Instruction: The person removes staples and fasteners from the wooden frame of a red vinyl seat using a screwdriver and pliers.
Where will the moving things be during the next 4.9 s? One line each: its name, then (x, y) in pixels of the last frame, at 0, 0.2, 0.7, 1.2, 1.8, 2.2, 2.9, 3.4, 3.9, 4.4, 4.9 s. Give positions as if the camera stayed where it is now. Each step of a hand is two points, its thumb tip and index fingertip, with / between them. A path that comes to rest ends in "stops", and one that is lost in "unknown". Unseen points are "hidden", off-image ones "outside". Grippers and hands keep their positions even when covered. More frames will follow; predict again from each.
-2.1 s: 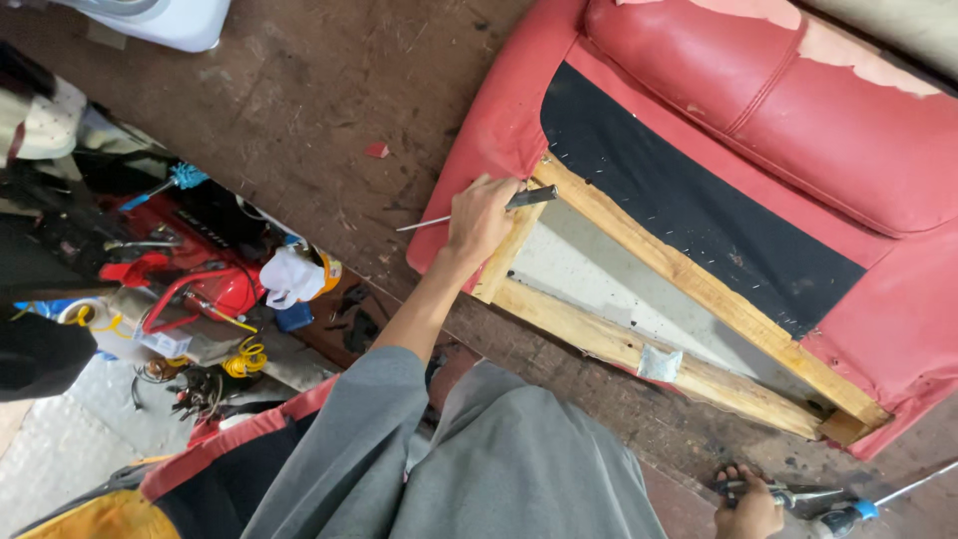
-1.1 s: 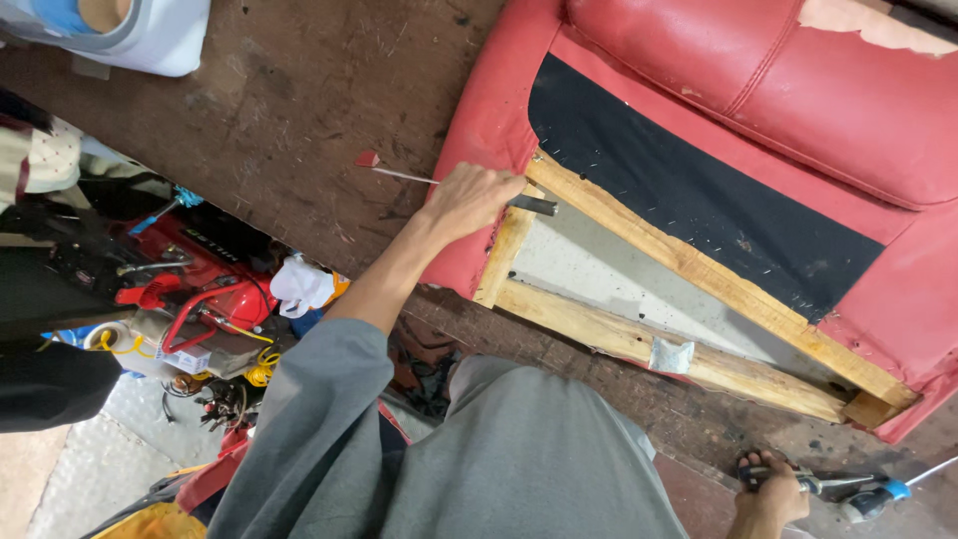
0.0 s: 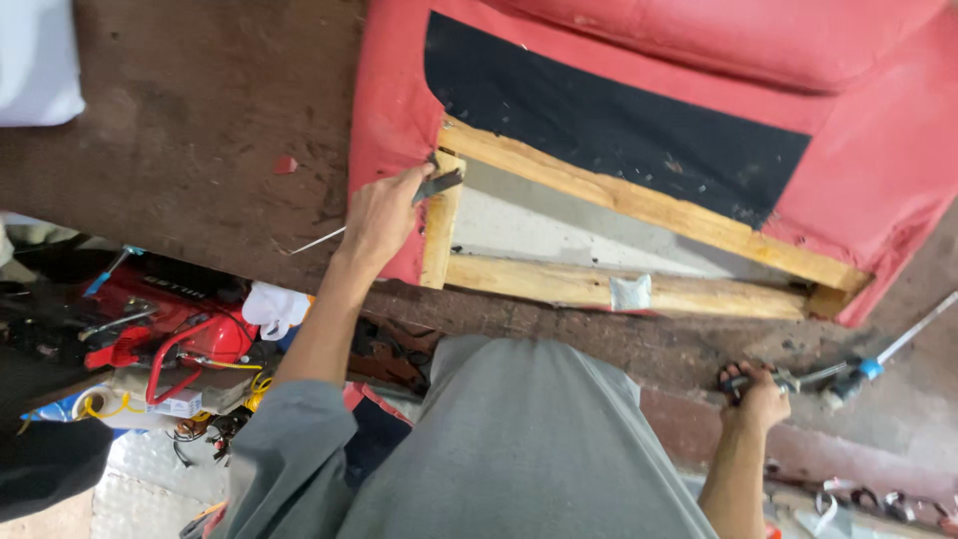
black-handled screwdriver: (380, 213) (373, 252) (355, 327) (393, 282) (402, 335) (498, 315) (541, 257) (555, 256) stops
blue-and-black-handled screwdriver: (886, 353) (886, 353) (886, 353) (886, 353) (886, 353) (886, 353) (886, 353) (886, 353) (886, 353) (876, 375) (890, 365)
left hand: (417, 199)/(424, 179) (403, 240)/(412, 223) (401, 310)/(405, 302) (413, 275)/(419, 261) (443, 328)/(447, 322) (532, 314)/(551, 297) (586, 269)/(598, 253) (595, 275)/(602, 251) (591, 265)/(596, 241) stops
right hand: (754, 368)/(769, 364) (749, 366)/(763, 362) (748, 357)/(756, 355) (751, 361)/(764, 358) (756, 366)/(765, 364) (759, 367)/(764, 367) (747, 382)/(753, 380) (763, 372)/(769, 373) (771, 352)/(768, 347) (832, 359)/(839, 356) (879, 363)/(898, 357)

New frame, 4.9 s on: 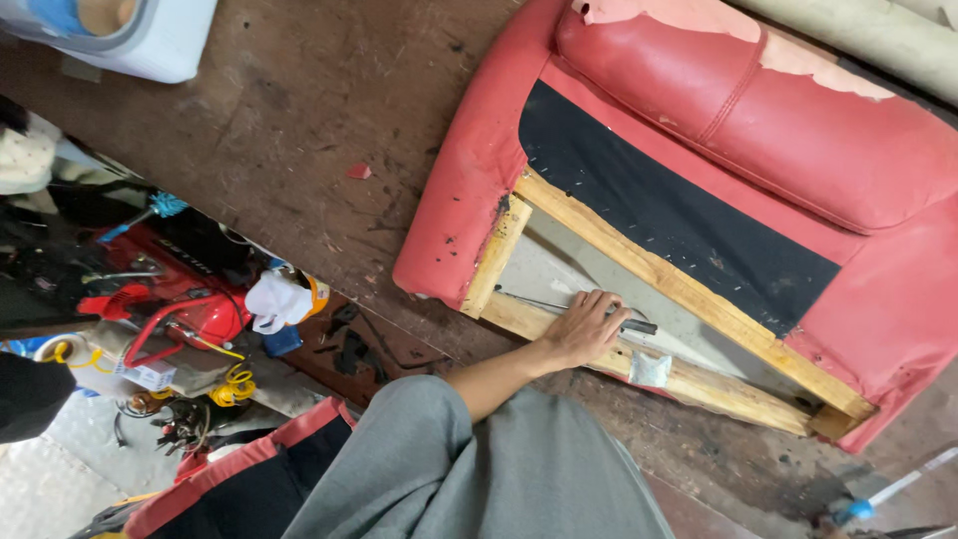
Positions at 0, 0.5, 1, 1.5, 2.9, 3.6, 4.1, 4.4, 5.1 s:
blue-and-black-handled screwdriver: (880, 497) (897, 518) (604, 345) (586, 322) (580, 328) (564, 301) (599, 304) (596, 298) (579, 301)
needle-nose pliers: hidden hidden (713, 390) (699, 362) (786, 493) (694, 431) (699, 438) (727, 434) (733, 439)
left hand: (615, 331)/(624, 312) (651, 363)/(659, 342) (641, 379)/(646, 375) (619, 346)/(640, 338) (612, 348)/(628, 345) (599, 345)/(592, 318) (647, 361)/(641, 319) (646, 353)/(645, 313) (617, 329)/(623, 317)
right hand: (869, 493)/(887, 492) (793, 473)/(814, 460) (674, 416)/(685, 394) (653, 380)/(674, 355) (721, 473)/(786, 482) (658, 442)/(712, 422) (662, 450)/(722, 426) (686, 451)/(764, 432) (678, 425)/(753, 411)

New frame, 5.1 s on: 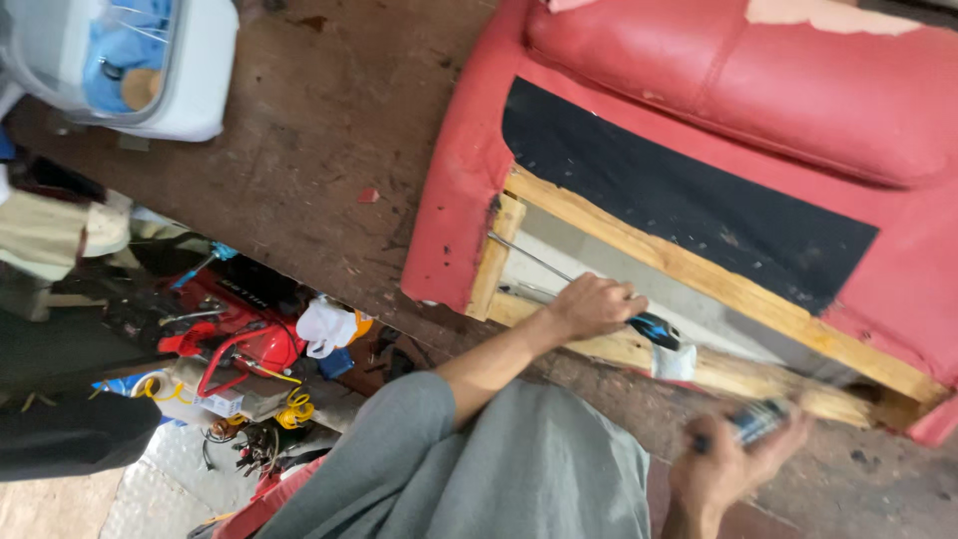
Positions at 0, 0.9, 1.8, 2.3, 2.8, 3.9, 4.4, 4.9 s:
blue-and-black-handled screwdriver: (593, 293) (598, 284) (618, 272) (610, 276) (615, 285) (608, 292) (604, 295) (598, 281)
needle-nose pliers: (760, 419) (763, 427) (798, 381) (768, 377) (725, 351) (759, 400) (807, 408) (693, 373)
left hand: (634, 317)/(638, 305) (656, 328)/(637, 291) (673, 308)/(663, 271) (669, 299)/(660, 274) (659, 292)/(659, 280) (641, 311)/(647, 301) (643, 305)/(647, 298) (631, 312)/(641, 293)
right hand: (698, 408)/(781, 387) (714, 431)/(789, 400) (737, 405)/(839, 357) (736, 385)/(809, 348) (710, 382)/(746, 345) (722, 419)/(793, 386) (755, 404)/(823, 380) (701, 391)/(751, 360)

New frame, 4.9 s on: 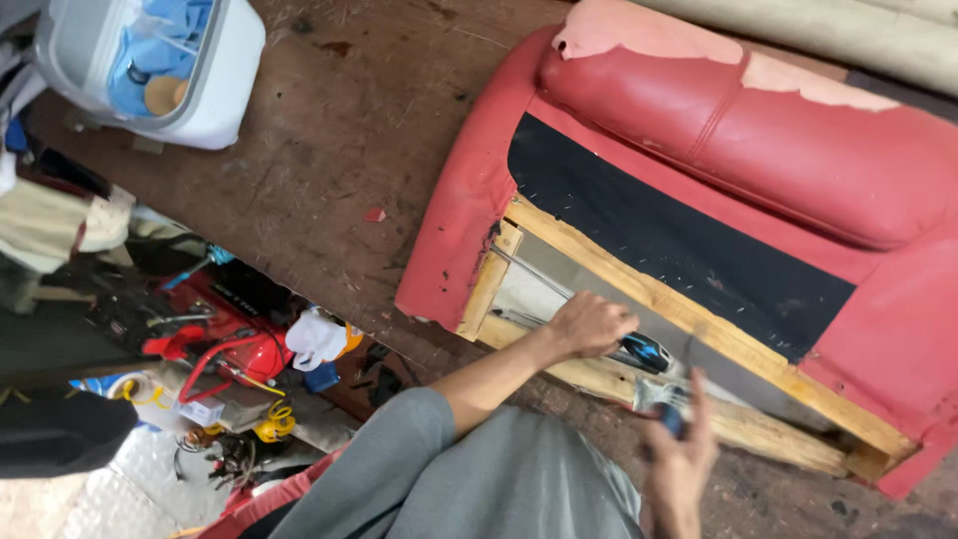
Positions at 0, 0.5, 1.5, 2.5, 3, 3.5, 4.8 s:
black-handled screwdriver: (575, 343) (575, 343) (575, 343) (593, 340) (587, 365) (558, 353) (564, 355)
blue-and-black-handled screwdriver: (590, 311) (622, 350) (375, 228) stops
needle-nose pliers: (674, 407) (832, 475) (733, 439) (749, 479) (755, 460) (708, 443) (687, 467)
left hand: (618, 345)/(629, 327) (662, 374)/(662, 363) (395, 219)/(399, 194) (628, 356)/(640, 343) (632, 386)/(637, 368) (611, 384)/(609, 353) (599, 382)/(612, 365)
right hand: (681, 425)/(728, 399) (774, 466)/(871, 479) (695, 452)/(761, 425) (715, 494)/(771, 458) (727, 482)/(771, 439) (678, 462)/(724, 422) (625, 462)/(700, 433)

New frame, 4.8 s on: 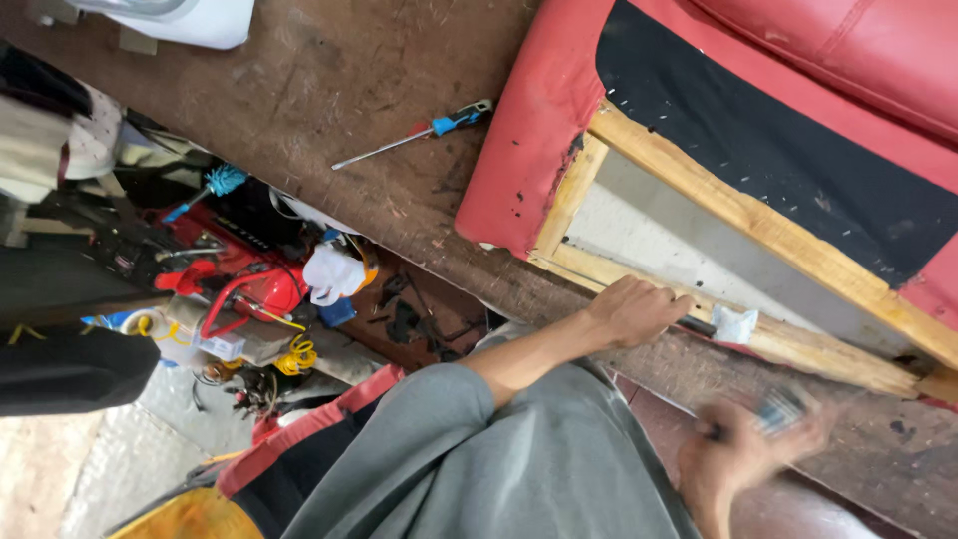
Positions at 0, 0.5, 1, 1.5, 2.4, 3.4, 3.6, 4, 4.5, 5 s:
black-handled screwdriver: (629, 293) (614, 292) (608, 262) (618, 277) (612, 263) (614, 255) (627, 272) (482, 222) (458, 238) (459, 236)
needle-nose pliers: (780, 412) (701, 364) (744, 388) (742, 427) (745, 364) (732, 396) (680, 394) (583, 317) (570, 296) (566, 294)
left hand: (661, 320)/(676, 302) (650, 309)/(657, 293) (691, 273)/(648, 272) (685, 317)/(663, 287) (677, 285)/(667, 262) (680, 268)/(658, 249) (700, 292)/(674, 267) (540, 195)/(516, 188) (495, 220)/(464, 222) (495, 220)/(464, 221)
right hand: (708, 407)/(793, 377) (688, 392)/(729, 342) (716, 401)/(762, 368) (716, 442)/(759, 409) (706, 393)/(762, 343) (702, 427)/(738, 377) (667, 425)/(669, 387) (587, 349)/(581, 322) (578, 323)/(569, 285) (565, 313)/(569, 283)

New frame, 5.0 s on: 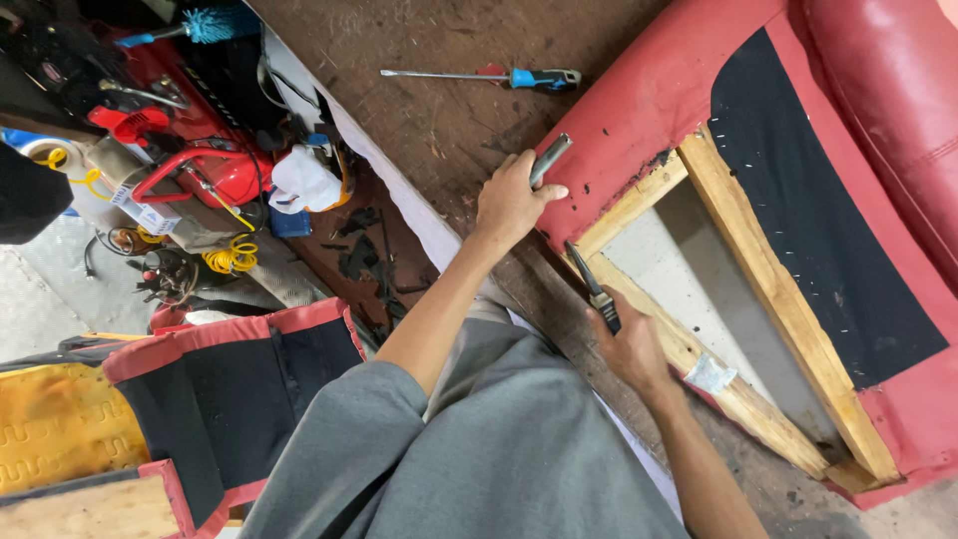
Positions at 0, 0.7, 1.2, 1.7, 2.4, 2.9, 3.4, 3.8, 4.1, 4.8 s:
black-handled screwdriver: (516, 190) (504, 197) (611, 299) (631, 328) (638, 323) (612, 328) (607, 336) (585, 321) (576, 321) (580, 328)
needle-nose pliers: (597, 292) (568, 347) (652, 376) (673, 401) outside (719, 524) (723, 513) (663, 482) (674, 494) (644, 404)
left hand: (566, 191)/(533, 178) (559, 197)/(522, 187) (661, 346)/(656, 320) (649, 367)/(670, 360) (677, 362)/(678, 351) (618, 371)/(643, 366) (621, 370)/(641, 358) (595, 361)/(598, 349) (576, 355)/(573, 350) (576, 360)/(578, 355)
right hand: (590, 310)/(604, 283) (570, 367)/(574, 335) (628, 382)/(634, 369) (649, 410)/(654, 400) (689, 466)/(755, 457) (654, 464)/(739, 466) (656, 479)/(734, 486) (621, 478)/(680, 481) (637, 488)/(691, 496) (615, 411)/(629, 397)

